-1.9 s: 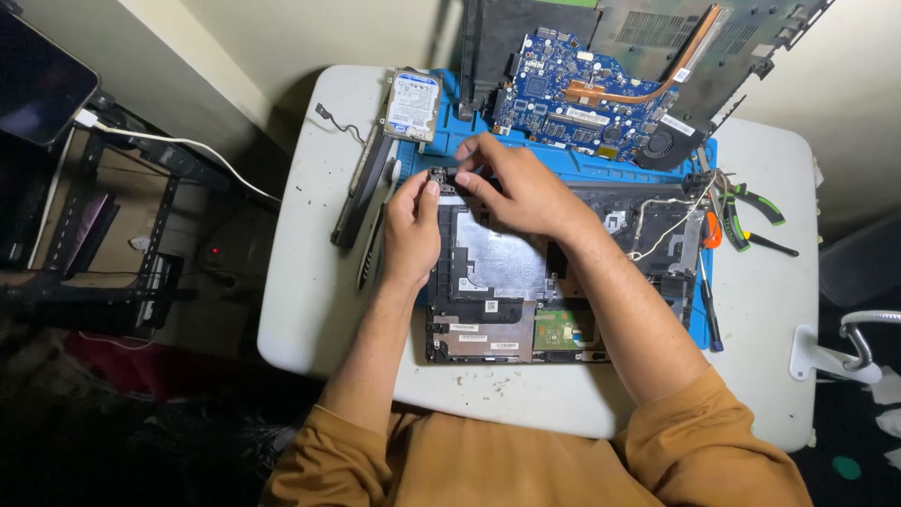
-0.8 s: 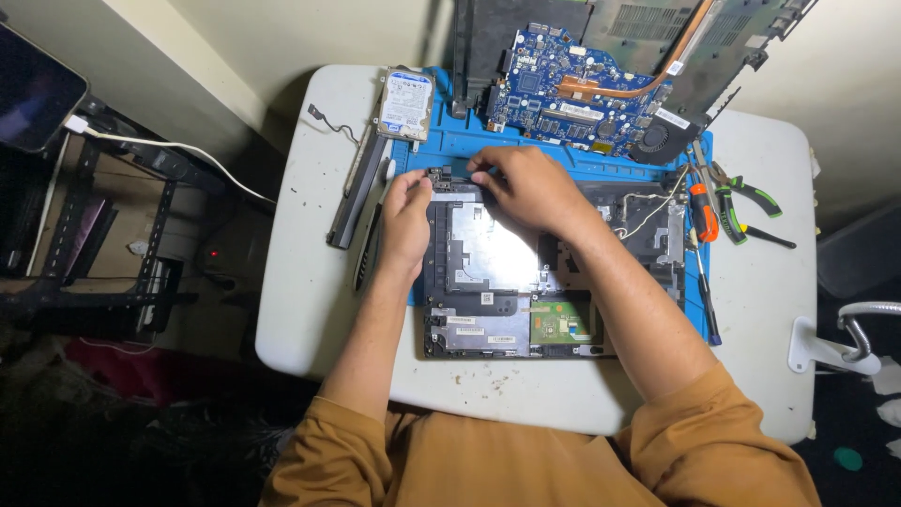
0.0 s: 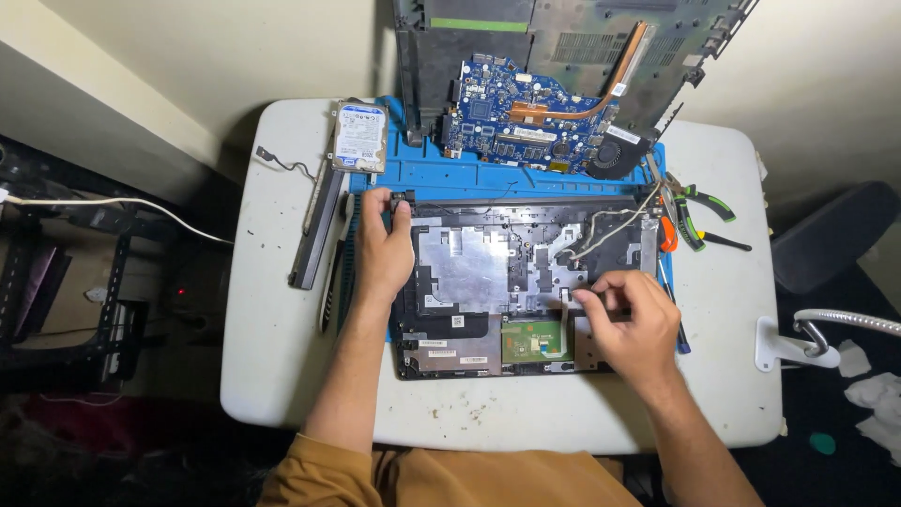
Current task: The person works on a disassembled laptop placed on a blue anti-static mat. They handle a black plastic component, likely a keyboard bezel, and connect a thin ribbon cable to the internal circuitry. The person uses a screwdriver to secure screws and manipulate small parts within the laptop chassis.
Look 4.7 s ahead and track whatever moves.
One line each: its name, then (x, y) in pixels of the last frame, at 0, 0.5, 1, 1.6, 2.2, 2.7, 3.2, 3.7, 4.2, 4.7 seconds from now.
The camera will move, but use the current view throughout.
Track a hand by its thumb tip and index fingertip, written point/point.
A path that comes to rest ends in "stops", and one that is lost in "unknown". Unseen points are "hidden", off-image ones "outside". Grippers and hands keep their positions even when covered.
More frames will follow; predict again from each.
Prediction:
black disassembled laptop chassis: (524, 289) (531, 282) (528, 292) (532, 299) (533, 298) (539, 291) (542, 285) (541, 286) (541, 292) (543, 294)
left hand: (399, 204)/(393, 197) (388, 206)/(384, 192) (385, 225)/(379, 204) (386, 211)/(381, 196) (391, 207)/(384, 192) (392, 206)/(383, 190) (395, 203)/(386, 184) (396, 202)/(385, 185) (449, 206)/(391, 193) (453, 208)/(395, 193)
right hand: (577, 287)/(596, 292) (518, 287)/(530, 276) (525, 338)/(546, 261) (427, 218)/(425, 217) (477, 221)/(452, 222) (513, 215)/(488, 218) (552, 225)/(527, 226) (486, 233)/(489, 201) (486, 221)/(485, 223) (492, 221)/(487, 226)

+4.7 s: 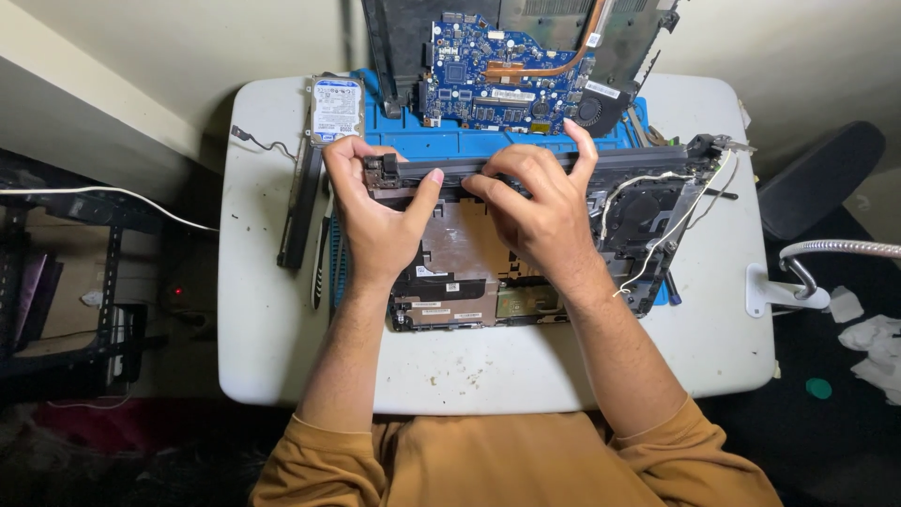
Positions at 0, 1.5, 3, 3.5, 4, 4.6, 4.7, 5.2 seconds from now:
black disassembled laptop chassis: (529, 248) (528, 251) (536, 247) (545, 250) (545, 246) (551, 244) (552, 245) (559, 243)
left hand: (434, 168)/(373, 155) (432, 172)/(368, 161) (422, 175)/(373, 141) (403, 175)/(375, 137) (417, 179)/(368, 135) (423, 178)/(386, 142) (425, 177)/(391, 146) (417, 183)/(399, 149)
right hand: (475, 180)/(470, 184) (460, 182)/(455, 172) (470, 177)/(472, 157) (476, 181)/(446, 176) (466, 181)/(449, 188) (476, 177)/(460, 187) stops

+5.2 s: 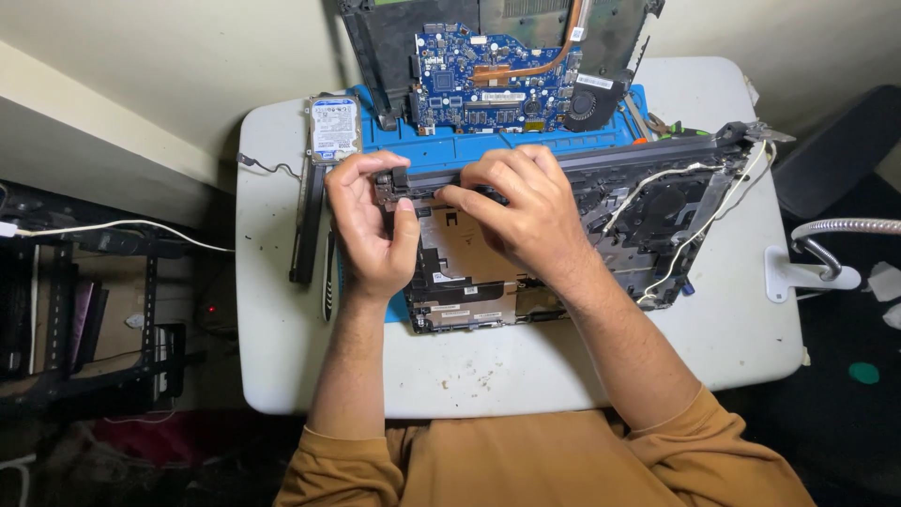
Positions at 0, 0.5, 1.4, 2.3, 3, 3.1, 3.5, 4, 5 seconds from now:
left hand: (405, 196)/(383, 164) (405, 200)/(378, 165) (432, 195)/(402, 171) (433, 189)/(393, 163) (435, 189)/(402, 169) (461, 191)/(402, 174) (479, 187)/(407, 191) (472, 186)/(404, 185) (452, 161)/(402, 177)
right hand: (462, 182)/(447, 193) (458, 186)/(445, 196) (462, 202)/(467, 192) (535, 185)/(519, 192) (504, 199)/(492, 197) (500, 199)/(497, 197) (498, 210)/(511, 200) (490, 200)/(505, 195) (522, 187)/(526, 183)

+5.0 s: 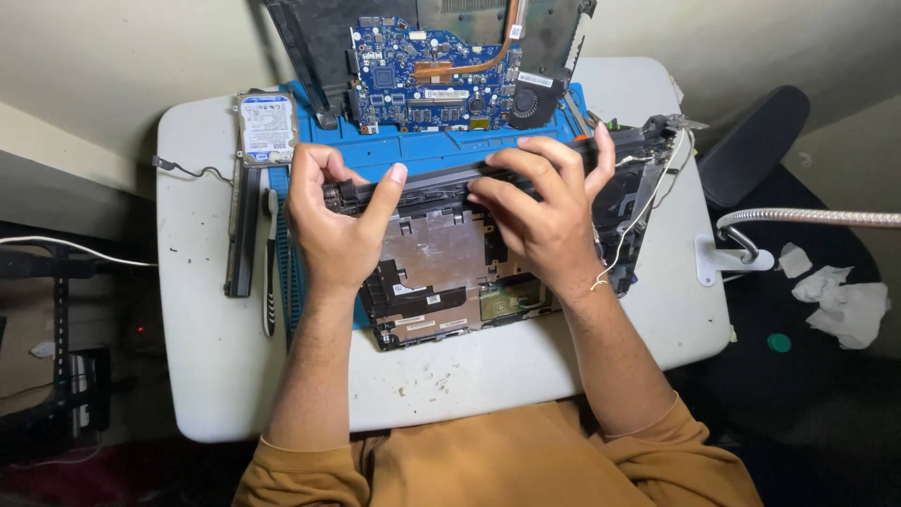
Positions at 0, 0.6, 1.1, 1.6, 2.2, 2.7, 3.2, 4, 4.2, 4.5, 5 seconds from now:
black disassembled laptop chassis: (490, 248) (489, 246) (488, 247) (489, 247) (490, 248) (489, 248) (491, 247) (459, 259) stops
left hand: (395, 164)/(342, 182) (381, 157)/(342, 180) (383, 157)/(341, 179) (378, 157)/(341, 180) (392, 155)/(345, 178) (396, 157)/(387, 168) (390, 150)/(386, 164) (347, 168)/(334, 164) (355, 179)/(340, 167) stops
right hand: (468, 189)/(473, 185) (494, 182)/(486, 184) (489, 201)/(484, 188) (498, 188)/(485, 186) (499, 189)/(489, 180) (515, 290)/(551, 290) (635, 215)/(627, 201) (581, 242)/(587, 223) (577, 235)/(584, 223) (572, 235)/(581, 227) (570, 232)/(582, 222)

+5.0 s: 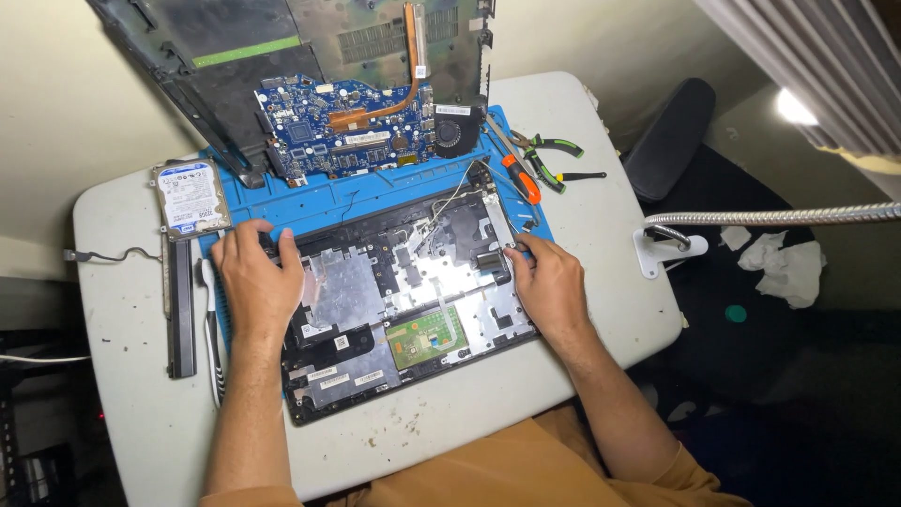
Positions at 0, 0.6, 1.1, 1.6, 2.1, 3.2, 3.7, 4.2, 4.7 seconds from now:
left hand: (286, 235)/(270, 230) (275, 235)/(252, 249) (267, 231)/(243, 252) (273, 233)/(246, 253) (289, 235)/(261, 250) (406, 239)/(407, 217) (403, 236)/(406, 214) stops
right hand: (509, 250)/(519, 238) (512, 249)/(508, 233) (514, 226)/(525, 231) (525, 222)/(537, 225) (496, 216)/(500, 207) (484, 168)/(474, 142) (480, 212)/(465, 155) (473, 195)/(467, 157) (474, 190)/(474, 180)

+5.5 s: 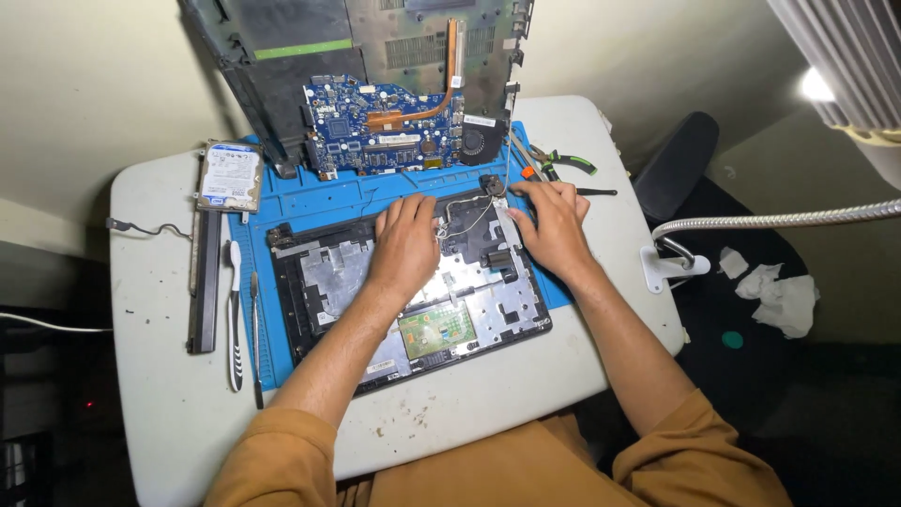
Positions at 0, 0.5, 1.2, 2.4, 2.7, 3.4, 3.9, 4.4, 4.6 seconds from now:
black disassembled laptop chassis: (407, 290) (407, 287) (406, 286) (410, 279) (397, 276) stops
left hand: (433, 224)/(433, 203) (444, 212)/(442, 197) (443, 204)/(440, 205) (472, 181)/(465, 196) (462, 175)/(459, 189) (441, 178)/(441, 173) stops
right hand: (512, 214)/(511, 189) (507, 207)/(511, 203) (507, 211)/(509, 202) (543, 235)/(558, 205) (504, 202)/(496, 189) (492, 192)/(479, 190) (504, 189)/(489, 181) (501, 168)/(485, 171) (503, 169)/(484, 174)

